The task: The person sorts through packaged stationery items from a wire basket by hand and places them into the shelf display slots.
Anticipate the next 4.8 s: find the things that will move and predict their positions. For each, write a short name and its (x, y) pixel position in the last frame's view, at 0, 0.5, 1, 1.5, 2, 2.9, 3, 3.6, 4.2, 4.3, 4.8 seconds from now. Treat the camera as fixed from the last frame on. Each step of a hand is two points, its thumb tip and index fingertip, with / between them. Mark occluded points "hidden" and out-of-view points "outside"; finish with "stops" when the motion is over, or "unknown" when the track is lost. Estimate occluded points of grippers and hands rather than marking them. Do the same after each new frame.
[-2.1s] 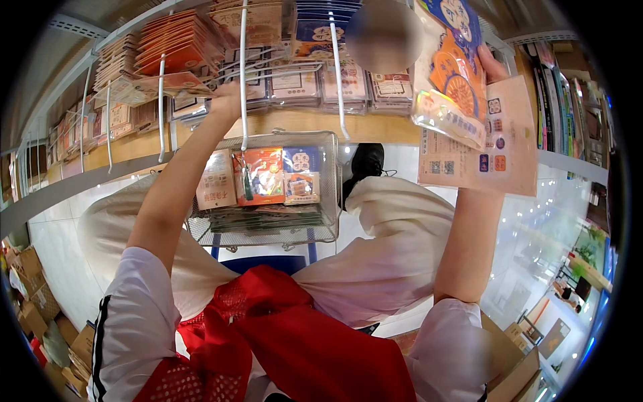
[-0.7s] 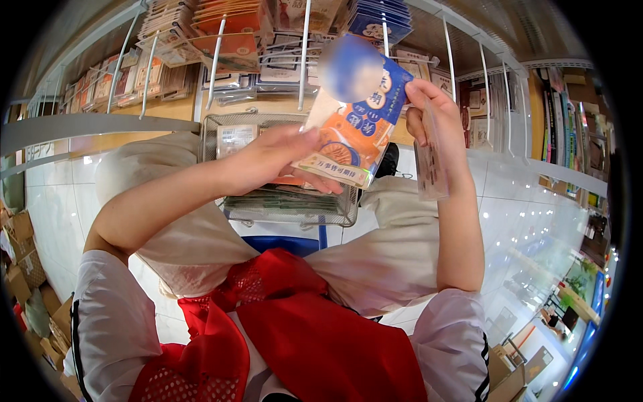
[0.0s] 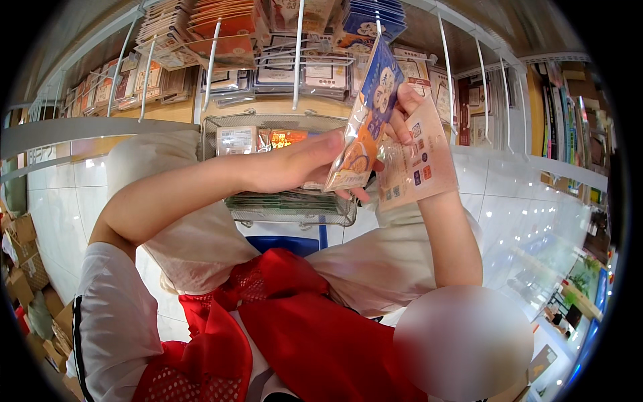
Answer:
blue packet with orange fruit design: (366, 119) (364, 123) (330, 60) (325, 63) (325, 63) (323, 58) (322, 57) (328, 60) (317, 151) (299, 163) (260, 169)
blue packet with flower label: (415, 161) (412, 163) (389, 210) (385, 214) (381, 211) (373, 194) (373, 193) (376, 193) (389, 227) (377, 225) (321, 109)
left hand: (342, 132)/(379, 151) (347, 130)/(379, 155) (336, 87)/(344, 92) (343, 93)/(330, 72) (340, 94)/(317, 66) (343, 101)/(315, 66) (346, 102)/(314, 63) (352, 121)/(319, 55) (306, 218)/(329, 156) (289, 227)/(316, 169) (257, 211)/(270, 172)
right hand: (408, 85)/(392, 94) (398, 90)/(379, 92) (351, 140)/(354, 110) (348, 141)/(346, 109) (350, 136)/(348, 111) (357, 131)/(362, 134) (356, 131)/(363, 132) (359, 129)/(370, 133) (349, 163)/(346, 181) (334, 171)/(335, 184) (303, 80)/(301, 74)

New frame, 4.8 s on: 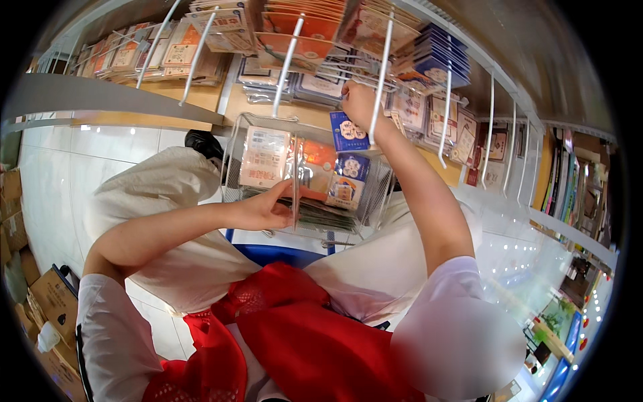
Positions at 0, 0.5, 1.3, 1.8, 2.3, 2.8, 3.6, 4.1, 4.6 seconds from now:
blue packet with orange fruit design: (296, 183) (287, 169) (290, 166) (287, 150) (304, 135) (327, 131) (317, 125) (312, 120) (319, 122)
blue packet with flower label: (358, 131) (347, 116) (348, 114) (366, 130) (379, 232) (382, 245) (370, 241) (363, 239) (374, 242)
left hand: (288, 226)/(304, 187) (285, 194)/(284, 160) (288, 193)/(286, 158) (289, 174)/(287, 160) (320, 175)/(304, 156) (346, 174)/(321, 143) (340, 169)/(307, 135) (339, 163)/(307, 129) (343, 163)/(313, 131)
right hand: (347, 98)/(346, 91) (337, 82)/(332, 81) (330, 87)/(332, 85) (355, 98)/(357, 95) (366, 169)/(367, 162) (366, 187)/(374, 186) (357, 183)/(365, 184) (354, 183)/(362, 185) (357, 178)/(361, 177)

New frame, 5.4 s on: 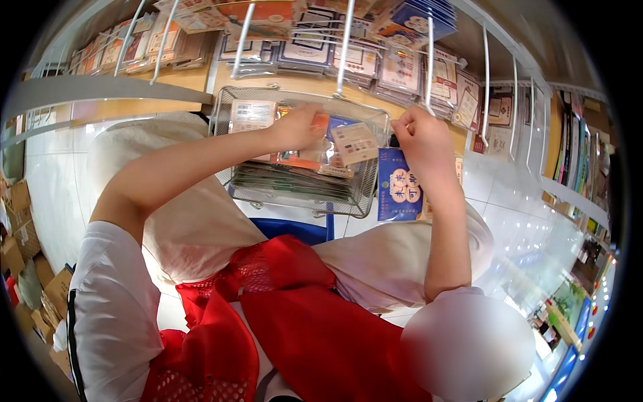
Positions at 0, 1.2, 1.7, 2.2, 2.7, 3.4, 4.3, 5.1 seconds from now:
blue packet with orange fruit design: (347, 143) (288, 155) (344, 155) (335, 164) (371, 137) (362, 128) (375, 142) (400, 126)
blue packet with flower label: (414, 186) (376, 183) (369, 163) (386, 158) (413, 159) (416, 84) (424, 35) (424, 35)
left hand: (323, 135)/(322, 114) (286, 141)/(299, 132) (337, 161)/(333, 152) (353, 136)/(347, 137) (381, 139)/(385, 128) (349, 136)/(367, 118) (370, 111)/(370, 101) (379, 112)/(404, 100)
right hand: (398, 123)/(404, 128) (361, 134)/(365, 133) (382, 88)/(371, 97) (408, 131)/(409, 121) (437, 128)/(442, 114) (437, 66)/(443, 63) (394, 126)/(398, 110) (427, 107)/(429, 107)

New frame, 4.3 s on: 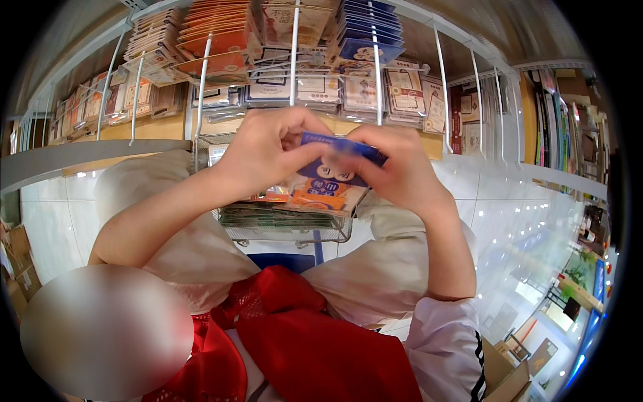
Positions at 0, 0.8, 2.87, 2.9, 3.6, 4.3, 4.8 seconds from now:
blue packet with orange fruit design: (332, 176) (360, 151) (359, 52) stops
cream bookmark packet with red tassel: hidden hidden (245, 218) (246, 217) (316, 113) (426, 104) (311, 177)
cream bookmark packet with red tassel: hidden hidden (224, 153) (221, 147) (235, 90) (275, 140) hidden
cream bookmark packet with red tassel: hidden hidden hidden hidden hidden (283, 188) (261, 214)
left hand: (321, 149)/(321, 139) (337, 143)/(358, 128) (223, 199)/(235, 165) (222, 195)/(232, 162) (264, 95)/(292, 94) (269, 174)/(270, 162) (248, 208)/(246, 204)
right hand: (346, 159)/(347, 143) (384, 128)/(388, 126) (412, 48)/(413, 39) (396, 54)/(394, 44) (338, 80)/(359, 57) (442, 86)/(440, 62) (324, 153)/(309, 146)

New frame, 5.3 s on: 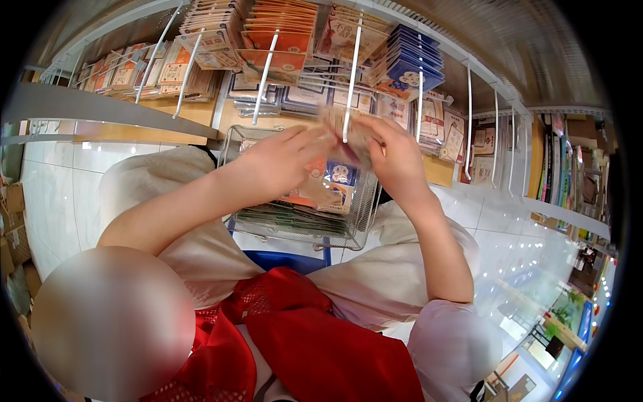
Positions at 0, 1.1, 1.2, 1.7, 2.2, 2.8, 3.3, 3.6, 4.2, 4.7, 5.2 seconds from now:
cream bookmark packet with red tassel: (347, 136) (353, 44) stops
cream bookmark packet with red tassel: hidden (359, 137) (361, 106) (351, 58) (347, 82) (336, 78) (348, 80) (362, 105) (328, 165) (335, 167) (329, 172)
cream bookmark packet with red tassel: hidden (302, 183) (320, 178) (348, 132) (457, 70) (395, 82) (402, 100) (454, 158) (389, 200) (393, 198) (390, 206)
left hand: (295, 177)/(297, 171) (317, 169)/(295, 150) (328, 154)/(311, 136) (344, 68)/(335, 90) (344, 54)/(336, 71) (359, 73)/(356, 66) (366, 98)/(362, 84) (355, 79)/(349, 92) (318, 115)/(324, 107) (322, 125)/(334, 113) (323, 131)/(321, 123)
right hand: (375, 140)/(360, 119) (397, 58)/(378, 76) (414, 57)/(387, 79) (392, 109)/(386, 110) (485, 94)/(478, 92) (398, 137)/(398, 119) (450, 90)/(443, 78) (478, 103)/(472, 109) (360, 139)/(357, 155) (365, 140)/(363, 155) (357, 148)/(358, 166)

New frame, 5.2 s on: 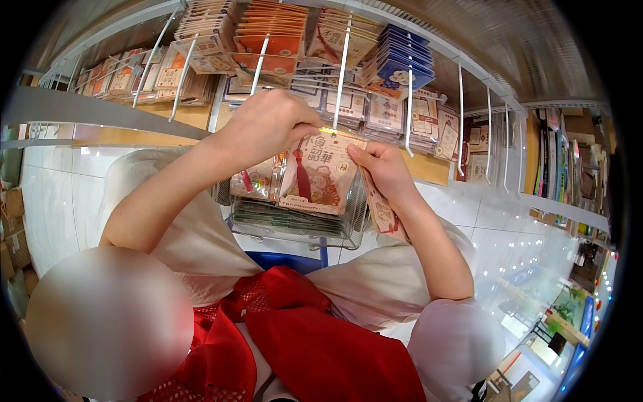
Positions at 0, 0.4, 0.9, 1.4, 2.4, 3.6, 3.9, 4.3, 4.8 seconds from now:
cream bookmark packet with red tassel: (321, 171) (322, 171) (340, 75) (346, 43) (346, 46) (346, 46) (346, 46) hidden hidden
cream bookmark packet with red tassel: (383, 204) (382, 204) (391, 175) (430, 170) (368, 164) (335, 133) (339, 97) (348, 63) (343, 62)
left hand: (314, 131)/(312, 123) (314, 132)/(311, 126) (323, 63)/(319, 58) (334, 25)/(329, 22) (358, 130)/(358, 128) (315, 112)/(313, 109) (319, 73)/(320, 71) (322, 45)/(324, 40) (323, 54)/(333, 40)
right hand: (349, 147)/(351, 165) (348, 149)/(354, 167) (397, 106)/(380, 128) (434, 91)/(426, 132) (384, 108)/(379, 106) (360, 122)/(358, 117) (370, 105)/(366, 90) (375, 107)/(373, 85) (349, 182)/(348, 180)

